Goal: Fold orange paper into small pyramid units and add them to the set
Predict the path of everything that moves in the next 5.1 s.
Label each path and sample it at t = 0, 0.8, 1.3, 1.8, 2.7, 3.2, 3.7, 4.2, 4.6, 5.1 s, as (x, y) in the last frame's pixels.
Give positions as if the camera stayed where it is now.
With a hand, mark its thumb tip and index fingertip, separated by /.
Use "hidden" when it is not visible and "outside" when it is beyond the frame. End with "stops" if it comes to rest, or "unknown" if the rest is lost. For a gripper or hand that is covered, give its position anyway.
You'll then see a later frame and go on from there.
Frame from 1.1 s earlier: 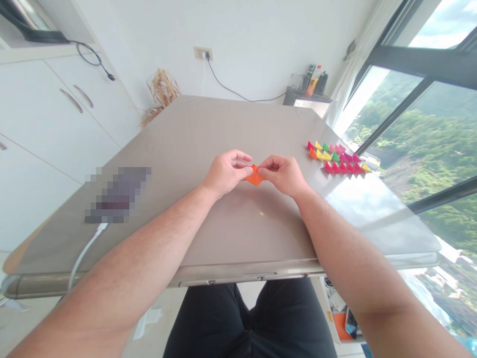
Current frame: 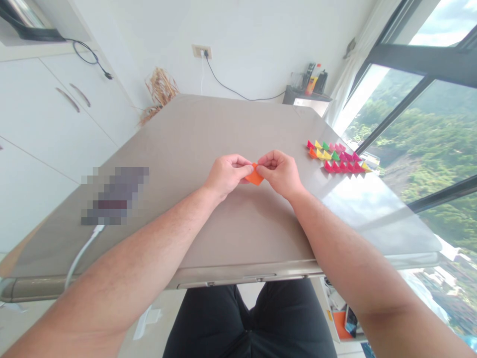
folded orange paper: (254, 175) (254, 177) (254, 186) (254, 169) (258, 178) (258, 181) (257, 183) (253, 175) (252, 160) (245, 149)
left hand: (256, 167)/(253, 169) (255, 168)/(252, 169) (251, 178)/(249, 180) (248, 163)/(243, 168) (249, 173)/(249, 175) (255, 179)/(252, 180) (252, 180)/(248, 185) (248, 173)/(243, 179) (247, 164)/(242, 171) (245, 155)/(239, 162)
right hand: (258, 170)/(260, 167) (258, 170)/(257, 170) (258, 179)/(254, 179) (255, 165)/(260, 169) (259, 170)/(260, 176) (259, 174)/(259, 180) (258, 175)/(259, 181) (255, 172)/(259, 178) (251, 170)/(253, 167) (251, 165)/(250, 166)

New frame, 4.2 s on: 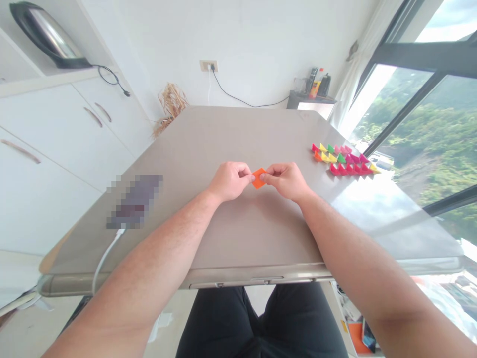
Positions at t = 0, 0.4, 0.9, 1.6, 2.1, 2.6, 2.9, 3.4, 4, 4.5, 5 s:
folded orange paper: (259, 179) (257, 165) (250, 155) (252, 155) (256, 156) (252, 157) (254, 157) (256, 160) stops
left hand: (254, 178)/(249, 184) (253, 169)/(248, 175) (250, 160)/(245, 167) (252, 161)/(247, 169) (254, 162)/(250, 170) (250, 161)/(247, 167) (250, 161)/(248, 167) (254, 163)/(250, 170) (252, 163)/(249, 170) (256, 165)/(252, 172) (258, 168)/(257, 166)
right hand: (261, 176)/(264, 182) (256, 174)/(258, 172) (257, 170)/(256, 171) (253, 169)/(254, 171) (256, 165)/(259, 169) (257, 164)/(259, 170) (258, 163)/(259, 168) (261, 161)/(262, 165) (266, 159)/(264, 164) (267, 160)/(266, 167) (266, 161)/(265, 168)

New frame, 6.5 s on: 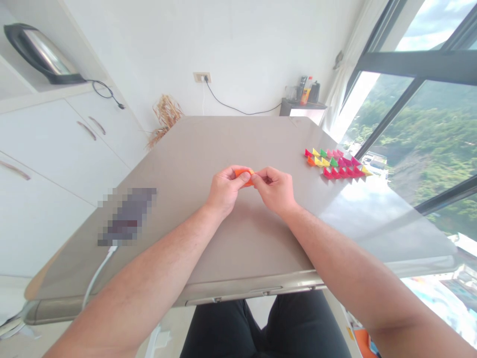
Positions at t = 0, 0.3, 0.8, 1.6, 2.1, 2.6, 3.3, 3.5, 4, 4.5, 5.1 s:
folded orange paper: (245, 177) (245, 176) (245, 178) (245, 179) (244, 177) (247, 175) (251, 175) stops
right hand: (252, 176)/(253, 181) (254, 176)/(254, 181) (253, 178)/(252, 181) (253, 179)/(255, 182) (249, 179)/(252, 177) (250, 174)/(253, 174) (257, 171)/(259, 173) (257, 171)/(260, 174) (255, 170)/(257, 175) (257, 170)/(259, 175) (259, 166)/(264, 175)

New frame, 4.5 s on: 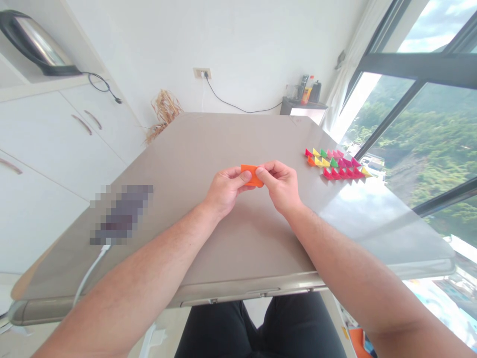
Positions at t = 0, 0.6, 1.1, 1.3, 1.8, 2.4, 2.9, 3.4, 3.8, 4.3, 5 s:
left hand: (253, 170)/(257, 174) (258, 176)/(258, 174) (254, 172)/(255, 177) (251, 169)/(252, 176) (256, 174)/(256, 177) (253, 174)/(250, 161) (253, 177)/(254, 164) (254, 180)/(254, 163) (251, 178)/(255, 163) stops
right hand: (256, 169)/(259, 174) (259, 165)/(263, 174) (260, 166)/(263, 175) (257, 166)/(260, 176) (260, 166)/(262, 175) (256, 176)/(261, 175) (255, 177)/(256, 170) (254, 180)/(259, 177) (258, 174)/(267, 173) (264, 178)/(259, 172) (266, 179)/(256, 172)

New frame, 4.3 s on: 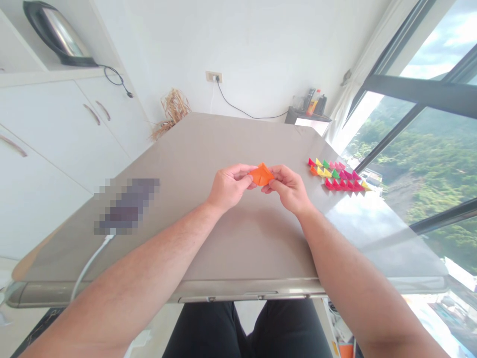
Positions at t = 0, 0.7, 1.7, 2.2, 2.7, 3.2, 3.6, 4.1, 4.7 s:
left hand: (256, 177)/(259, 169) (254, 179)/(259, 170) (251, 177)/(252, 175) (254, 175)/(247, 165) (259, 177)/(253, 171) (264, 181)/(260, 180) (259, 176)/(256, 178) (262, 180)/(259, 182) (258, 182)/(261, 171)
right hand: (269, 182)/(265, 176) (271, 184)/(262, 176) (269, 181)/(264, 179) (266, 179)/(264, 167) (261, 180)/(265, 183) (262, 181)/(266, 186) (264, 180)/(267, 184) (261, 181)/(264, 186) (262, 176)/(262, 175)

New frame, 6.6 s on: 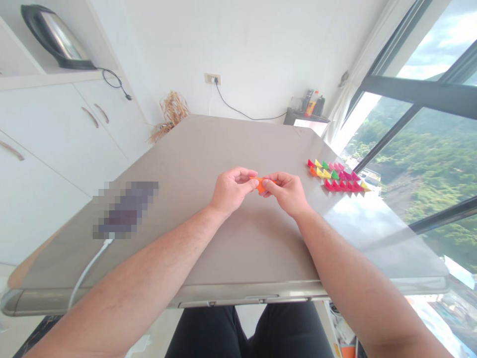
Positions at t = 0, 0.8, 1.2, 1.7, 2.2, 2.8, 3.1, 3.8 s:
left hand: (261, 181)/(257, 176) (263, 183)/(258, 184) (259, 180)/(254, 183) (259, 181)/(255, 184) (259, 181)/(256, 185) (255, 177)/(252, 183) (255, 179)/(252, 185) (256, 175)/(254, 178)

